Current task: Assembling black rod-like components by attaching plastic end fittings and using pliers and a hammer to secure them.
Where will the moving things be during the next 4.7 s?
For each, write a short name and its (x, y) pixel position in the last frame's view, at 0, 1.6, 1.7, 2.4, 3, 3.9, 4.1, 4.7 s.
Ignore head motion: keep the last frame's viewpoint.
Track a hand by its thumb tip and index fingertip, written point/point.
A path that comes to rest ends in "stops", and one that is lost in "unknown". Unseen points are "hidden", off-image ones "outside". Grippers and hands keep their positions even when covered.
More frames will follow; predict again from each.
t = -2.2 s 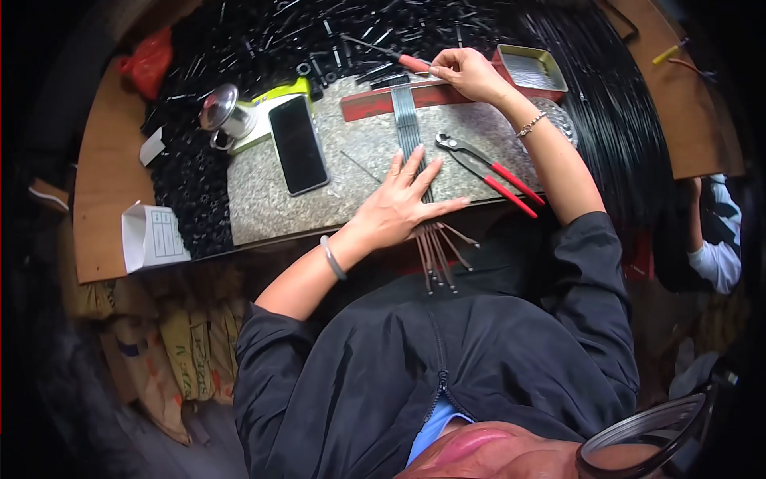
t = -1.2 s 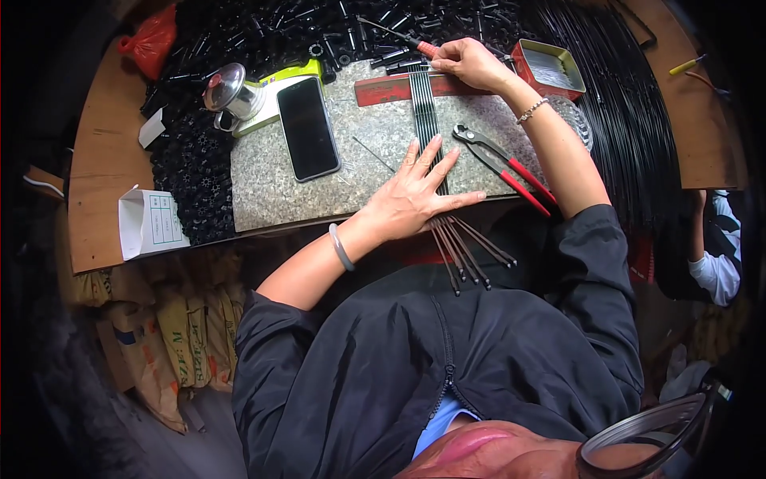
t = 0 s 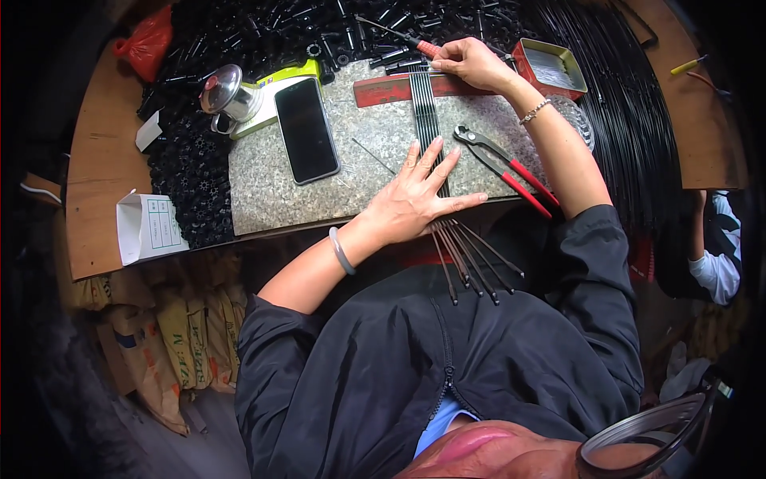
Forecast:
bundle of black umbrella ribs: (437, 180) (458, 172) (465, 178) (457, 199) (458, 196) (452, 187) (451, 189) (436, 176)
thin silver wire: hidden (535, 31) (535, 31) (521, 268) (516, 274) (500, 279) (496, 283) (478, 225)
left hand: (443, 211)/(489, 197) (456, 257)/(465, 193) (462, 258)/(473, 196) (486, 262)/(511, 243) (493, 270)/(501, 242) (485, 277)/(493, 241) (483, 274)/(490, 239) (413, 198)/(454, 139)
right hand: (432, 67)/(435, 67) (544, 40)/(544, 40) (550, 49)/(549, 49) (549, 268)/(559, 270) (536, 274)/(545, 273) (521, 279)/(529, 274) (513, 283)/(520, 279) (436, 255)/(447, 202)

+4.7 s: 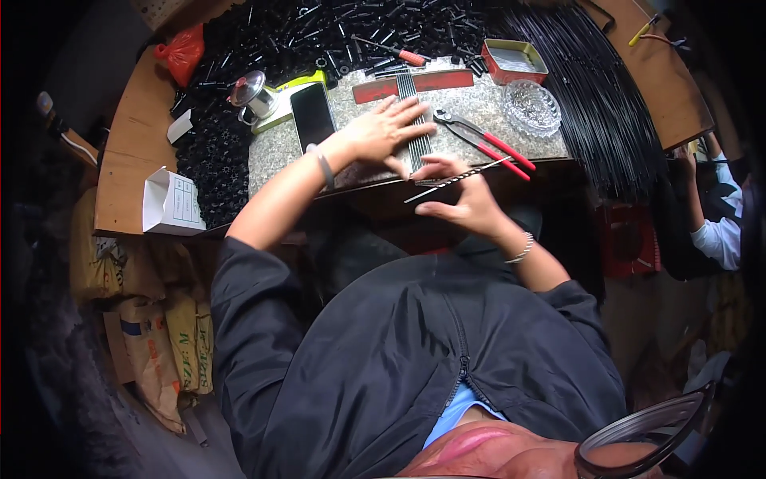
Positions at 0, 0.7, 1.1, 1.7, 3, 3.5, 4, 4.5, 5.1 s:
bundle of black umbrella ribs: (421, 150) (557, 230) (472, 252) (461, 175) (449, 259) (458, 246) (460, 249) (463, 260) (458, 283)
thin silver wire: hidden hidden hidden (463, 190) (462, 171) (475, 168) (480, 173) (480, 181) (469, 184)
thin silver wire: (457, 180) hidden hidden (452, 195) (458, 177) (473, 174) (473, 178) (474, 187) (461, 191)
left hand: (406, 177)/(437, 124) (432, 201)/(430, 208) (490, 219)/(516, 179) (511, 350)/(580, 296) (360, 71)/(360, 61) (336, 57)/(338, 56) (469, 68)/(464, 55) (442, 61)/(440, 57) (400, 149)/(406, 154)
right hand: (424, 210)/(429, 163) (576, 263)/(551, 245) (425, 197)/(419, 193) (426, 229)/(421, 237) (453, 188)/(442, 197) (463, 184)/(455, 190) (467, 189)/(454, 192) (468, 204)/(455, 202) (454, 212)/(447, 217)

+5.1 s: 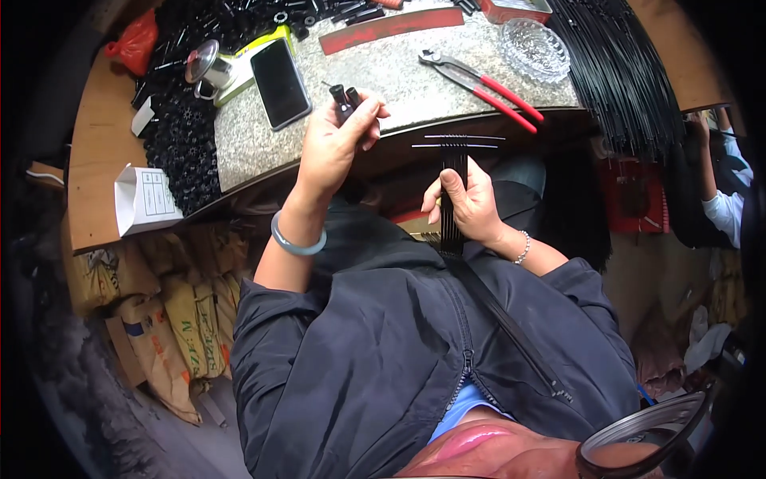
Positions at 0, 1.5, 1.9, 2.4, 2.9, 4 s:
short black plastic fitting: (353, 97) (386, 143) (403, 121) (420, 123) (425, 126) (432, 129)
long black plastic runner fitting: (341, 103) (373, 150) (379, 116) (388, 119) (390, 121) (372, 149)
left hand: (374, 101)/(383, 106) (404, 141)/(407, 127) (394, 114)/(410, 120) (416, 118)/(431, 107) (426, 125)/(437, 127) (410, 151)/(429, 128)

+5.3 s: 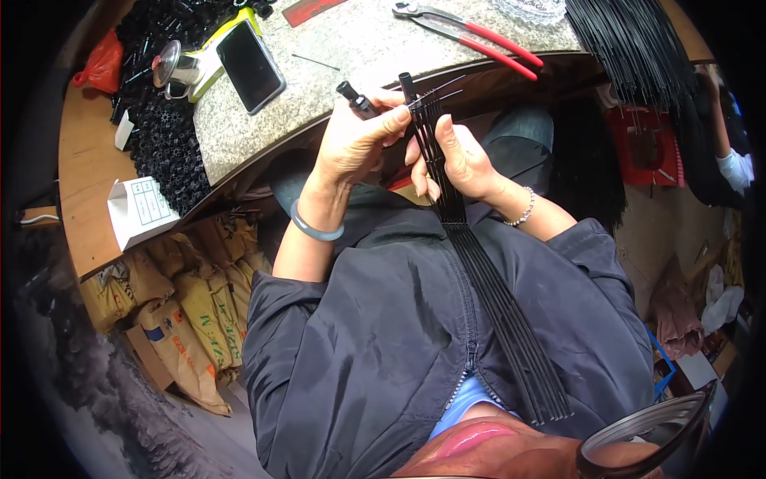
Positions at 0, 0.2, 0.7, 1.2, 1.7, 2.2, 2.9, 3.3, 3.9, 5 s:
bundle of black umbrella ribs: (460, 236) (460, 236) (459, 235) (461, 234) (461, 230) hidden hidden (461, 230) (462, 231) (483, 244)
thin silver wire: (433, 91) (422, 96) (409, 106) hidden hidden hidden hidden hidden hidden hidden
long black plastic runner fitting: (357, 99) (355, 103) (324, 61) (401, 52) (399, 58) (405, 56) (400, 59) (403, 63) (404, 62) (475, 134)
left hand: (403, 110)/(409, 109) (403, 114)/(408, 116) (320, 54)/(356, 40) (394, 53)/(421, 52) (399, 62)/(420, 53) (403, 63)/(426, 62) (408, 76)/(418, 77) (409, 80)/(419, 82) (406, 81)/(417, 79) (446, 177)/(464, 152)

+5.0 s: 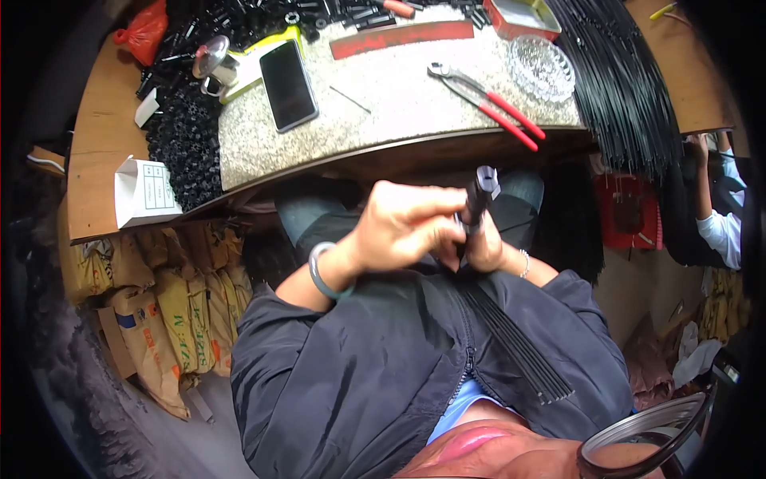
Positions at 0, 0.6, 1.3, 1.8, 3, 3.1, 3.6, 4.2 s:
bundle of black umbrella ribs: (473, 287) (437, 170) (411, 170) (411, 170) (404, 164) stops
thin silver wire: hidden (455, 93) (462, 141) (434, 133) (421, 139) (417, 135) (415, 136) (412, 141)
long black plastic runner fitting: (481, 194) (428, 72) (424, 93) (417, 97) (400, 109) (395, 108) (389, 112) (393, 116)
left hand: (454, 227)/(472, 208) (392, 108)/(436, 104) (427, 137)/(424, 116) (421, 139)/(417, 115) (420, 148)/(413, 120) (412, 145)/(406, 116) (403, 153)/(398, 115) (392, 157)/(403, 119)
right hand: (480, 227)/(441, 243) (444, 139)/(419, 171) (433, 157)/(429, 148) (429, 148)/(418, 144) (420, 154)/(418, 151) (420, 147)/(420, 144) (420, 152)/(413, 147) (420, 147)/(416, 152)

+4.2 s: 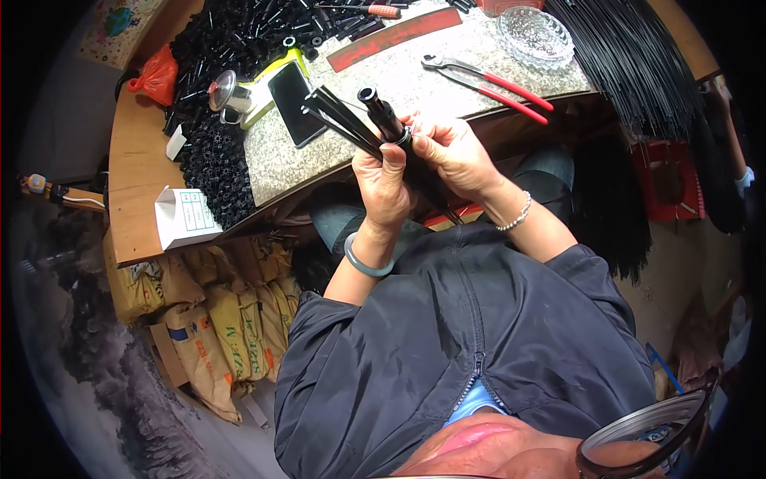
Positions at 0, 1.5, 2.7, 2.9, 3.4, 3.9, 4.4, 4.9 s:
bundle of black umbrella ribs: (401, 162) (343, 148) (320, 162) (323, 142) (330, 139) (340, 135) (334, 151) (342, 151)
thin silver wire: (407, 134) (386, 142) (357, 159) (379, 149) (364, 129) (366, 129) (389, 154) (394, 154)
long black plastic runner fitting: (383, 115) (344, 122) (308, 154) (327, 133) (327, 115) (333, 106) (345, 131) (354, 131)
red-handled pliers: (486, 85) (486, 85) (486, 85) (477, 75) (472, 136) (463, 142) (454, 185) (469, 201)
left hand: (386, 153)/(397, 115) (406, 133)/(403, 152) (376, 136)/(373, 104) (386, 129)/(387, 100) (377, 121)/(380, 98) (388, 120)/(388, 97) (399, 141)/(402, 115) (414, 150)/(411, 116)
right hand: (415, 139)/(414, 145) (404, 165)/(412, 165) (458, 197)/(476, 165) (500, 101)/(511, 91) (512, 167)/(504, 136) (513, 175)/(512, 143) (500, 238)/(480, 184) (507, 259)/(484, 216)

